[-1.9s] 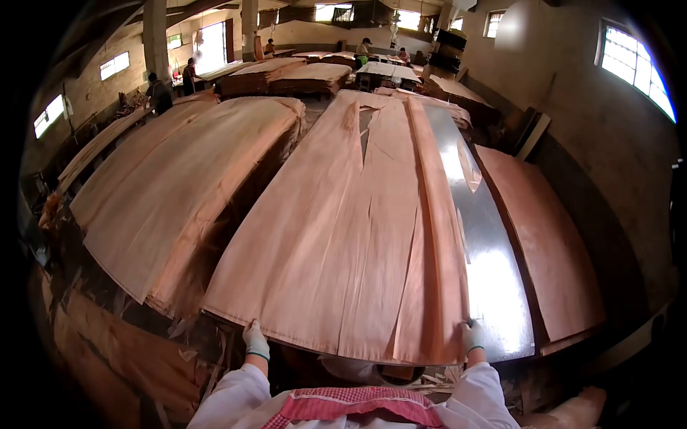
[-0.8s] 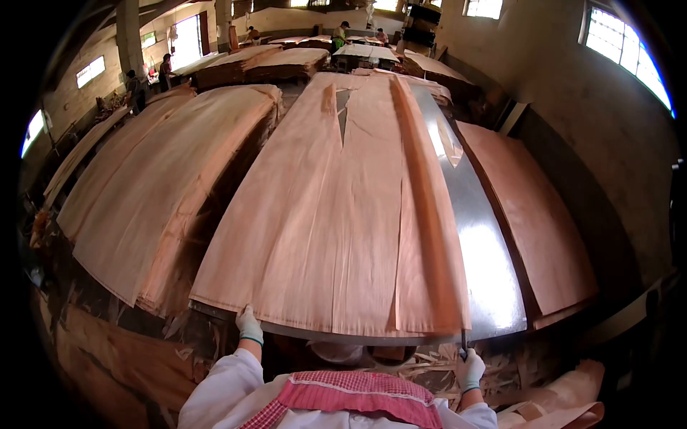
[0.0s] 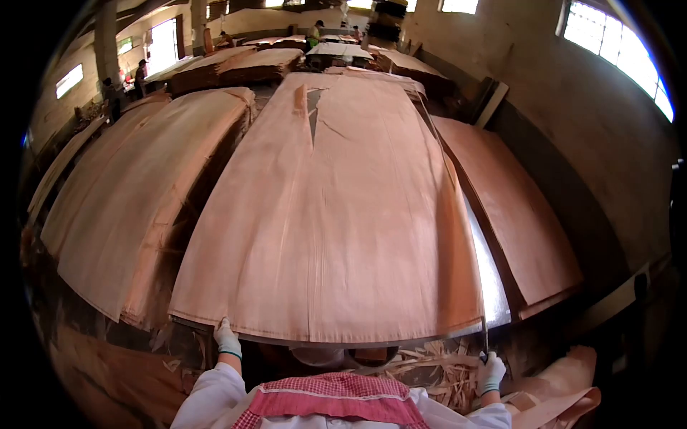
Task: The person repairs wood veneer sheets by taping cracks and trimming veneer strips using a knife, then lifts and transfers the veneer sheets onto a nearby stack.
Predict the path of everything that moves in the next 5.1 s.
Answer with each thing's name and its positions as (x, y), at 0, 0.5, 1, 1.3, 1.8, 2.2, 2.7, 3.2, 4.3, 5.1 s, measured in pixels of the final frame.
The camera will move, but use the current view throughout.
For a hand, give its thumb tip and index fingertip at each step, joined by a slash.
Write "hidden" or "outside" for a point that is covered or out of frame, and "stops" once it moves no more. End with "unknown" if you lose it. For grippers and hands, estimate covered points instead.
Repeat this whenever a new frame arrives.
large cracked veneer sheet: (335, 188) (404, 232) stops
long thin wooden stick: (459, 193) (399, 208) (381, 220) stops
small dark-handled knife: (483, 357) (410, 337) (423, 401) outside outside outside (452, 398) (432, 351) hidden hidden
wide veneer strip: hidden outside outside outside outside (496, 412) (393, 347) (281, 269) (319, 285) (342, 256)
long curled veneer offcut: hidden hidden hidden hidden hidden hidden hidden hidden (477, 375) outside
left hand: (226, 317)/(223, 316) (251, 325)/(254, 328) (370, 353)/(373, 357) (361, 385)/(358, 387) outside (490, 426)/(489, 424) (359, 408)/(380, 395) (229, 247)/(236, 229) (407, 332)/(420, 317) (420, 310)/(429, 303)
right hand: (481, 356)/(487, 359) (406, 341)/(408, 337) (419, 403)/(421, 397) outside outside outside (508, 414)/(498, 398) (443, 344)/(439, 347) (486, 384)/(487, 388) unknown

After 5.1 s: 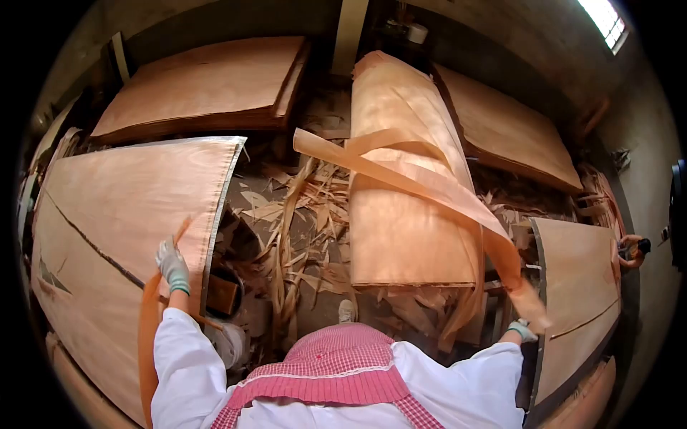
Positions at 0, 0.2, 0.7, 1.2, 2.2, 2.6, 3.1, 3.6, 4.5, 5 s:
small dark-handled knife: hidden hidden (231, 270) (218, 323) (254, 333) (236, 349) (237, 383) (239, 343) (228, 286) (238, 389)
wide veneer strip: (150, 295) (150, 285) (179, 316) stops
long curled veneer offcut: (440, 193) (420, 182) (321, 217) stops
white tape strip: hidden hidden hidden hidden hidden hidden hidden (227, 407) (228, 418) (229, 424)
left hand: (174, 249)/(170, 237) (167, 229)/(161, 214) (200, 353)/(189, 346) (214, 390)/(208, 385) (228, 353)/(231, 354) (268, 376)/(264, 369) (243, 376)/(239, 369) (225, 353)/(224, 349) (225, 302)/(234, 302) outside
right hand: (539, 333)/(533, 325) (515, 274)/(509, 275) (226, 277)/(225, 274) (213, 324)/(214, 319) (252, 341)/(259, 342) (234, 352)/(239, 355) (232, 382)/(229, 379) (238, 346)/(237, 345) (222, 291)/(220, 286) (228, 361)/(221, 360)

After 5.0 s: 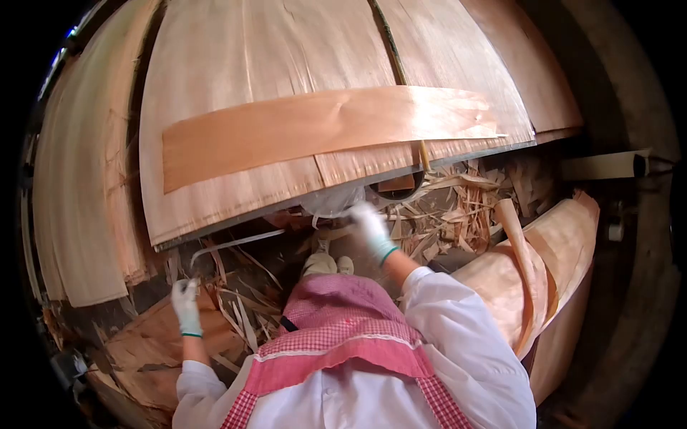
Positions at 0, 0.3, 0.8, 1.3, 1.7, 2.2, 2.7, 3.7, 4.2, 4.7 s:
large cracked veneer sheet: (317, 43) (317, 43) (317, 43) (317, 43) (317, 43) (317, 43) (317, 43) outside outside outside
small dark-handled knife: (332, 261) (256, 320) (188, 301) (122, 269) (93, 218) (100, 156) (106, 56) outside outside outside
white tape strip: (236, 242) (244, 327) (202, 311) (124, 281) (93, 226) (98, 163) (101, 63) outside outside outside
large pale veneer sheet: (86, 150) (86, 150) (86, 150) (71, 228) (75, 212) (77, 179) (109, 41) stops
left hand: (193, 280)/(195, 282) (248, 331)/(244, 327) (150, 336)/(142, 334) (123, 295)/(132, 296) (104, 294)/(106, 292) (94, 296)/(95, 296) (71, 139)/(73, 140) outside outside outside
right hand: (350, 227)/(347, 219) (258, 325)/(242, 311) (181, 306)/(182, 303) (120, 271)/(124, 272) (91, 221)/(94, 223) (98, 159)/(100, 159) (103, 59)/(104, 60) outside outside outside

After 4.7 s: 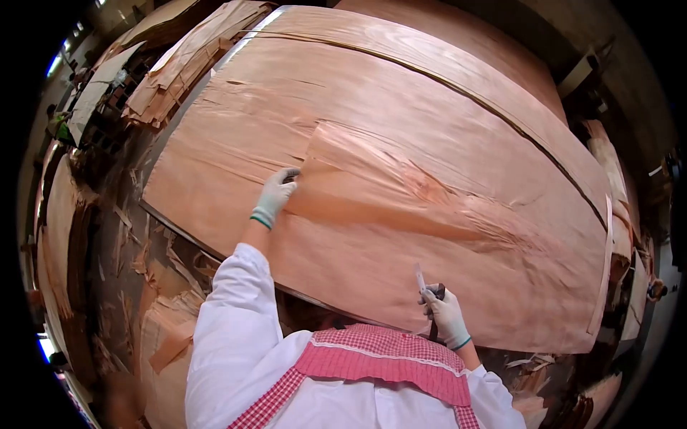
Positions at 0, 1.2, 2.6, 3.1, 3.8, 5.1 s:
large cracked veneer sheet: (419, 177) (372, 150) stops
small dark-handled knife: (437, 309) (358, 330) (237, 199) (223, 157) (235, 122) (228, 109)
white tape strip: (422, 284) (329, 315) (227, 173) (200, 187) (207, 150) (222, 110)
left hand: (294, 183)/(296, 172) (221, 363)/(217, 364) (182, 229)/(177, 217) (213, 110)/(215, 97) (221, 116)/(230, 102) (237, 74)/(238, 71)
right hand: (426, 291)/(423, 294) (340, 323)/(342, 323) (226, 178)/(232, 177) (222, 141)/(224, 144) (235, 108)/(238, 113) (229, 96)/(229, 101)

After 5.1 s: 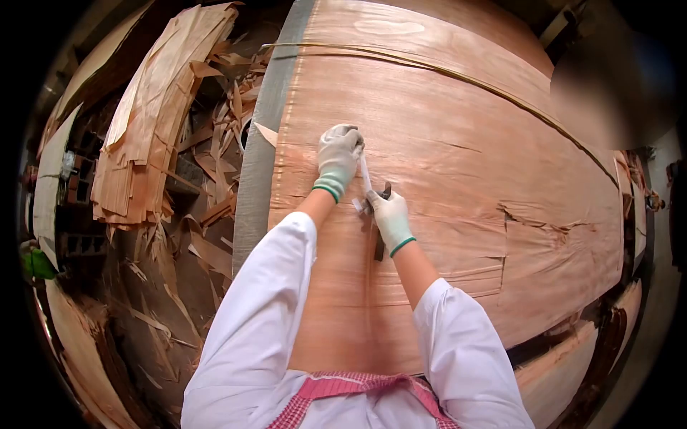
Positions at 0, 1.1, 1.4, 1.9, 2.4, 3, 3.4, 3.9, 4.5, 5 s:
small dark-handled knife: (383, 218) (494, 331) (506, 296) (534, 328) (563, 319) (576, 260) (569, 241) (568, 239) (565, 243) (576, 254)
white tape strip: (368, 220) (446, 328) (467, 337) (503, 350) (542, 337) (566, 282) (560, 271) (559, 272) (559, 270) (571, 265)
left hand: (360, 145)/(357, 140) (452, 251)/(456, 240) (488, 305)/(499, 293) (500, 311)/(504, 299) (567, 245)/(569, 237) (567, 235)/(568, 233) (567, 233)/(569, 229) (567, 234)/(570, 229) (567, 233)/(568, 229) (560, 227)/(562, 221)
right hand: (369, 192)/(369, 199) (491, 313)/(487, 315) (502, 293)/(504, 296) (532, 321)/(530, 324) (562, 314)/(560, 316) (575, 247)/(573, 250) (566, 227)/(565, 233) (564, 229)/(562, 235) (564, 236)/(562, 240) (574, 240)/(571, 241)

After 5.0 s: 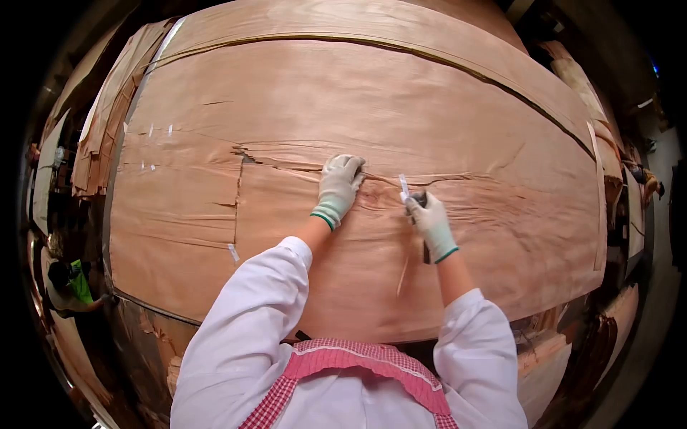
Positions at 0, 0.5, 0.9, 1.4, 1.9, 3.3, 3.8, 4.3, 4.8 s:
small dark-handled knife: (424, 223) (381, 181) (450, 221) (498, 202) (491, 226) (545, 223) (568, 195) (572, 236) (571, 274)
white tape strip: (408, 241) (366, 239) (405, 245) (482, 236) (471, 235) (538, 210) (560, 195) (543, 195) (522, 195)
left hand: (364, 172)/(365, 162) (369, 186)/(372, 171) (404, 190)/(404, 173) (480, 184)/(485, 172) (487, 196)/(492, 186) (542, 193)/(541, 184) (553, 207)/(551, 195) (524, 195)/(525, 187) (517, 192)/(518, 182)
right hand: (407, 195)/(410, 199) (377, 175)/(387, 177) (433, 194)/(437, 202) (488, 184)/(489, 187) (490, 201)/(488, 208) (543, 213)/(543, 217) (565, 195)/(565, 197) (529, 187)/(526, 189) (574, 259)/(574, 260)

